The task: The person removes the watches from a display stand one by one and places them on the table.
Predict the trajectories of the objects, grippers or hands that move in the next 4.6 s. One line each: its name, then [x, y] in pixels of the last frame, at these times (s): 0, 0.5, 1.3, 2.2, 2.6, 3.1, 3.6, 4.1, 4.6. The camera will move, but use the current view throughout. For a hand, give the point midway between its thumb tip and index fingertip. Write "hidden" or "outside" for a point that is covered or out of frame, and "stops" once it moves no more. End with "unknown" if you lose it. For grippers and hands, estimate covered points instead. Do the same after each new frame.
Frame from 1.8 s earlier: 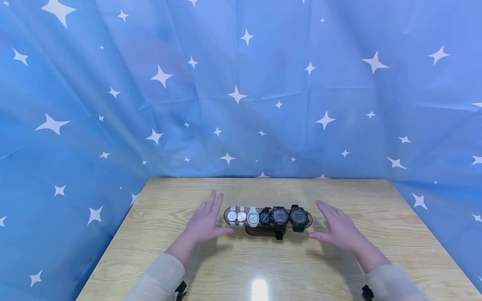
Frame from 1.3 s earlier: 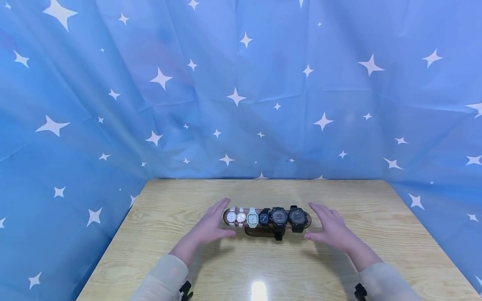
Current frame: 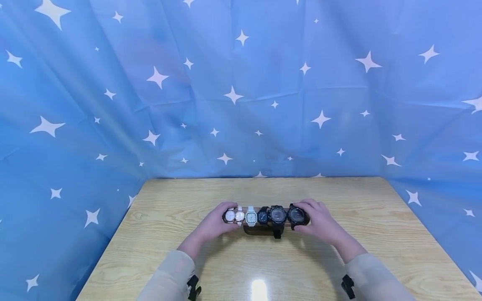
large round black digital watch: [296, 216] [300, 216] [304, 217] [313, 222] [315, 227] [315, 234] [308, 241] [298, 246] [286, 249]
right hand: [300, 217] [304, 217] [306, 217] [314, 221] [317, 227] [317, 234] [312, 241] [301, 248] [287, 250]

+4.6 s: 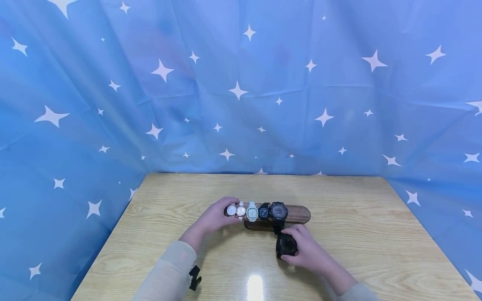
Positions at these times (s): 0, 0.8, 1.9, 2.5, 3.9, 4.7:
large round black digital watch: [287, 245] [272, 246] [255, 247] [244, 247] [230, 250] [231, 250]
right hand: [288, 246] [274, 247] [257, 246] [245, 245] [229, 247] [232, 243]

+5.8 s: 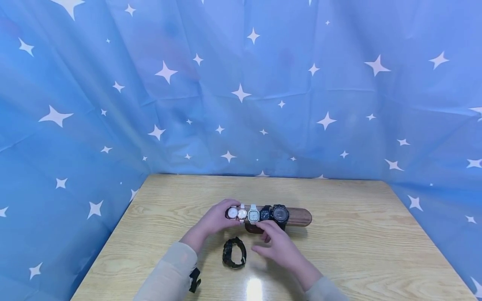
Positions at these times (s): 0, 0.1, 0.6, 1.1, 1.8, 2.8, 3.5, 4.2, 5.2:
chunky black watch with long strap: [279, 215] [279, 215] [279, 215] [279, 215] [279, 215] [280, 214] [281, 214] [284, 214] [293, 214]
right hand: [259, 236] [261, 235] [271, 231] [276, 227] [283, 220] [284, 216] [285, 214] [290, 214] [298, 214]

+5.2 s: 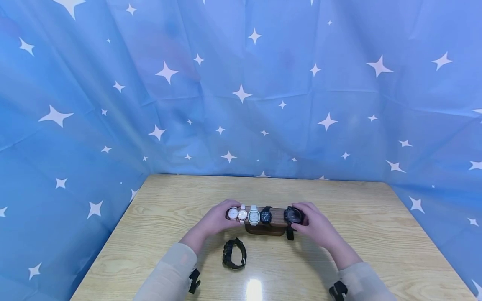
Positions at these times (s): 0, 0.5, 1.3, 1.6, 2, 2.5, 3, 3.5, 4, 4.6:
chunky black watch with long strap: [294, 216] [300, 217] [305, 217] [305, 217] [305, 217] [306, 218] [311, 220] [316, 223] [316, 229] [312, 239]
right hand: [299, 215] [305, 216] [310, 217] [310, 217] [310, 216] [312, 218] [315, 220] [321, 224] [321, 229] [318, 240]

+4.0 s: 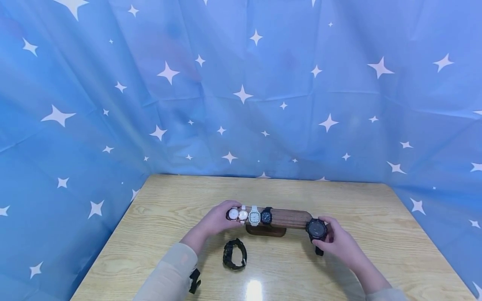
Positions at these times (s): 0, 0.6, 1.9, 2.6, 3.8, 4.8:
chunky black watch with long strap: [317, 230] [313, 240] [285, 246] [273, 251] [264, 254] [264, 256]
right hand: [321, 230] [318, 241] [290, 247] [278, 251] [266, 252] [266, 251]

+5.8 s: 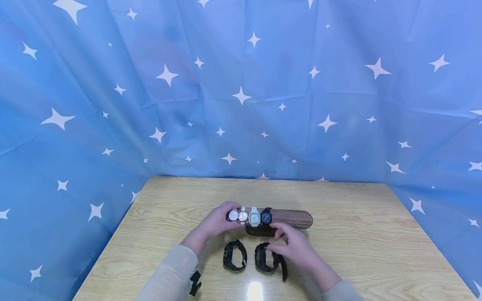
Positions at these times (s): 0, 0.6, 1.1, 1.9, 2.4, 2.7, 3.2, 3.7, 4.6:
small black square watch: [266, 217] [266, 217] [266, 217] [266, 217] [266, 217] [266, 217] [268, 218] [271, 218] [279, 218]
right hand: [274, 236] [275, 227] [275, 221] [272, 218] [270, 217] [270, 217] [272, 218] [275, 218] [283, 218]

